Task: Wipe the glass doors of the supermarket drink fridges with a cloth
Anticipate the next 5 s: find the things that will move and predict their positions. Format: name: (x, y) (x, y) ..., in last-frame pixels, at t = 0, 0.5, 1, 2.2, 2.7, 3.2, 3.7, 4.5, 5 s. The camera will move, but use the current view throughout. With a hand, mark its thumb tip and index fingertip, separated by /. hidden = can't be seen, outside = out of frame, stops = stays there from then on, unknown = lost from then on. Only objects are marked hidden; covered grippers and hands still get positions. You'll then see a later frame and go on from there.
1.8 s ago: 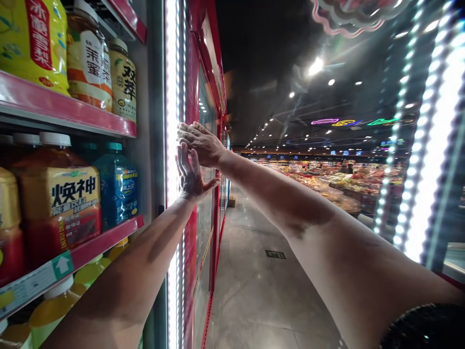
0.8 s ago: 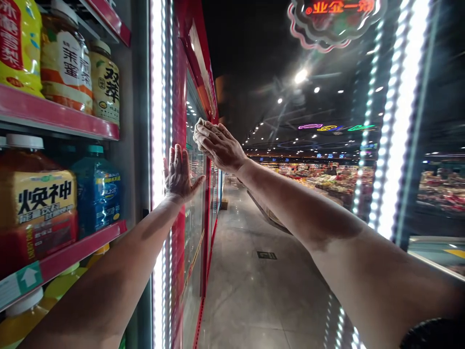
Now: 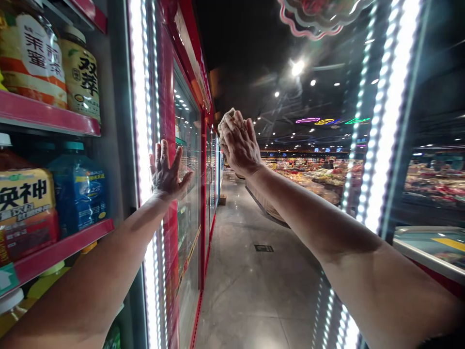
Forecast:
crumpled off-white cloth: (227, 124) (251, 124) (272, 133) (318, 157) (355, 129) (342, 120) (332, 117) (319, 116) (306, 116)
right hand: (222, 143)/(215, 125) (246, 142)/(241, 125) (266, 151)/(262, 133) (319, 169)/(312, 155) (344, 136)/(345, 122) (330, 125)/(330, 110) (319, 121)/(318, 108) (305, 124)/(305, 109) (295, 124)/(294, 109)

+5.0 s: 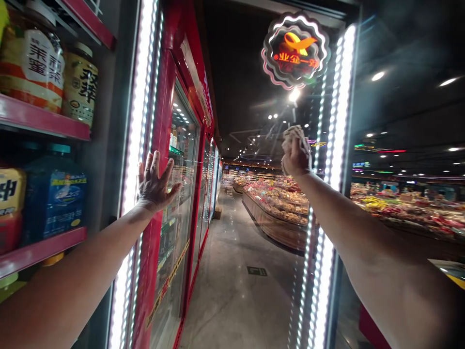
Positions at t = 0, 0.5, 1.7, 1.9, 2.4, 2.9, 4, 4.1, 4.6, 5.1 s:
crumpled off-white cloth: (294, 139) (270, 136) (245, 125) (213, 130) (196, 132) (177, 129) (152, 134) (162, 112) (167, 96) (188, 99)
left hand: (181, 183)/(173, 160) (181, 182)/(174, 158) (183, 184)/(169, 157) (182, 185)/(164, 156) (182, 185)/(162, 156) (182, 185)/(163, 156) (183, 183)/(168, 156) (183, 184)/(169, 156) stops
right hand: (284, 144)/(283, 130) (264, 144)/(263, 130) (237, 130)/(238, 118) (211, 139)/(210, 126) (195, 142)/(191, 130) (175, 139)/(168, 125) (157, 143)/(148, 137) (158, 125)/(152, 116) (156, 104)/(153, 91) (177, 106)/(176, 94)

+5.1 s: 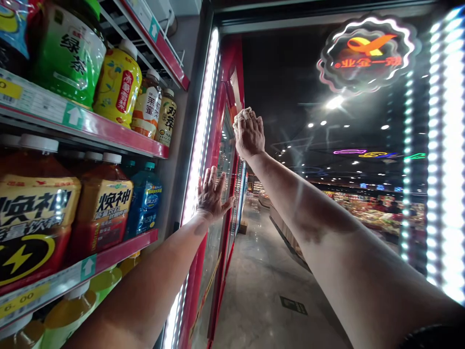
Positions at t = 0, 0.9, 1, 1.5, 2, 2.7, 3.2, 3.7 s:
crumpled off-white cloth: (244, 120) (281, 122) (278, 125) (293, 129) (324, 132) (339, 149) (367, 154) (418, 153)
left hand: (233, 197)/(225, 173) (232, 197)/(225, 172) (232, 197)/(224, 172) (239, 192)/(226, 171) (247, 179)/(236, 154) (247, 179)/(236, 155) (248, 178)/(235, 156) (252, 179)/(241, 155)
right hand: (234, 127)/(233, 116) (273, 130)/(271, 117) (270, 134)/(267, 121) (287, 139)/(283, 125) (314, 140)/(311, 126) (337, 159)/(329, 145) (358, 165)/(352, 148) (405, 161)/(398, 146)

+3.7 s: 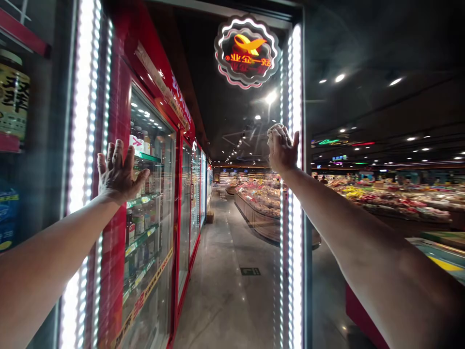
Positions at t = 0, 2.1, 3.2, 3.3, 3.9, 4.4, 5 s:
crumpled off-white cloth: (278, 136) (276, 125) (242, 124) (222, 124) (199, 124) (177, 121) (153, 118)
right hand: (271, 143)/(269, 131) (266, 126)/(265, 114) (221, 125)/(219, 110) (213, 127)/(212, 112) (196, 131)/(194, 120) (173, 128)/(172, 116) (148, 126)/(146, 114)

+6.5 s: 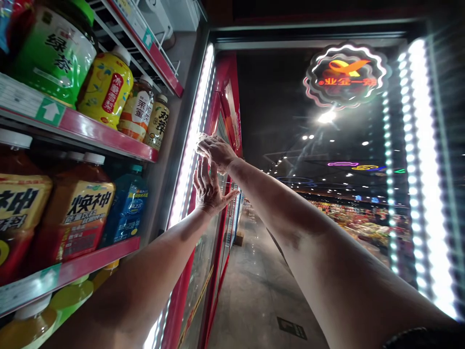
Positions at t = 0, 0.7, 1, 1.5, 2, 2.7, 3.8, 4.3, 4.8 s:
crumpled off-white cloth: (203, 143) (248, 123) (276, 119) (303, 128) (343, 134) (382, 147) hidden (400, 138) (380, 139)
left hand: (239, 189)/(214, 159) (237, 186)/(218, 162) (236, 185)/(220, 161) (236, 185)/(218, 162) (240, 172)/(218, 148) (240, 156)/(226, 133) (239, 155)/(226, 134) (238, 155)/(225, 134) (243, 159)/(231, 132)
right hand: (200, 150)/(197, 146) (243, 128)/(241, 118) (270, 124)/(270, 113) (299, 133)/(295, 121) (338, 138)/(331, 126) (371, 150)/(367, 139) unknown

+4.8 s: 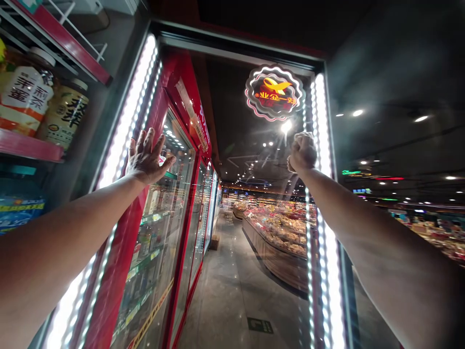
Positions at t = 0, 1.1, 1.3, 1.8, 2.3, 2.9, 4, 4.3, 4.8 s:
crumpled off-white cloth: (302, 144) (280, 136) (240, 136) (242, 129) (220, 124) (203, 123) (169, 117) (156, 121) (143, 123)
right hand: (293, 144)/(289, 135) (269, 136)/(268, 130) (239, 143)/(235, 133) (236, 134)/(235, 124) (216, 130)/(215, 120) (195, 126)/(195, 116) (161, 121)/(161, 113) (153, 130)/(148, 122) (138, 131)/(135, 122)

